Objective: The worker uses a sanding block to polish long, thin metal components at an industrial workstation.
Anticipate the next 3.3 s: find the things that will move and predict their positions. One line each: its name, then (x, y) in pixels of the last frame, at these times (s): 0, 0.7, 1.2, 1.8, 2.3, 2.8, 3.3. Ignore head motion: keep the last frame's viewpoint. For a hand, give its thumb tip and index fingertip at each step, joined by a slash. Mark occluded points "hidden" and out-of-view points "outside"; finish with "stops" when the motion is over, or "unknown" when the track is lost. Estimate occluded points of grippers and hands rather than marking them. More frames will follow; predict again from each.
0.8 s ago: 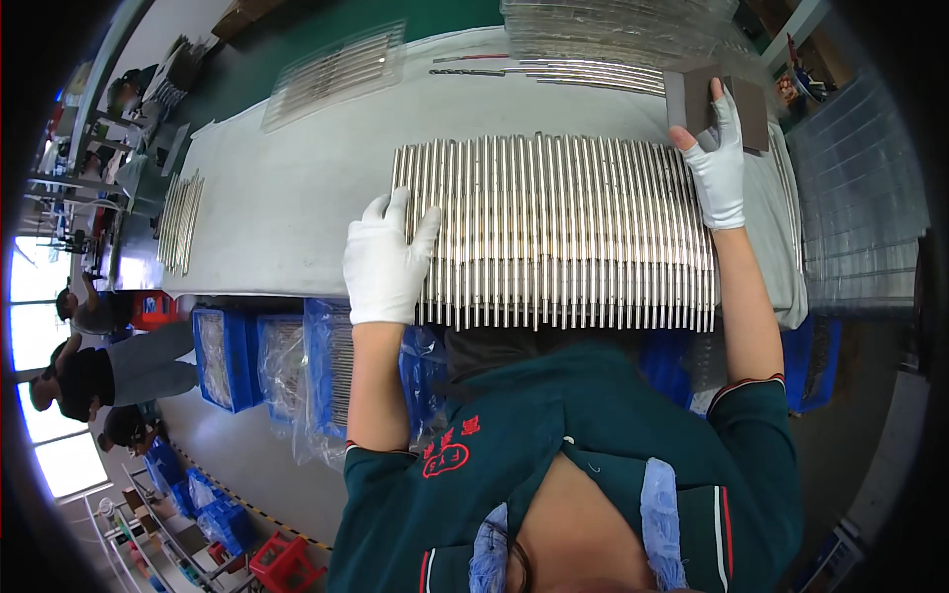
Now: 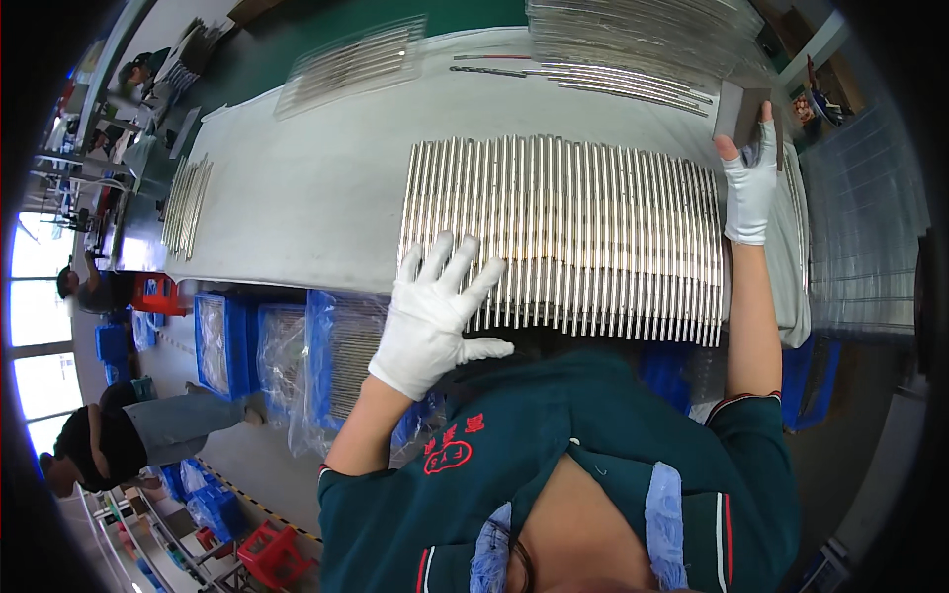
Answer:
gray sanding block: (740, 114) (730, 113) (731, 114) (736, 114) (741, 117) (794, 126) (795, 126)
row of shiny metal rods: (564, 234) (558, 233) (557, 232) (560, 230) (543, 232) (542, 231) hidden
left hand: (507, 353)/(495, 257) (533, 346)/(519, 239) (559, 343)/(549, 243) (531, 289)/(506, 198) (526, 278)/(489, 189) (557, 295)/(541, 210) unknown
right hand: (712, 133)/(756, 104) (707, 134)/(746, 102) (708, 133)/(748, 103) (714, 135)/(752, 104) (716, 137)/(758, 108) (768, 136)/(814, 129) (762, 134)/(815, 132)

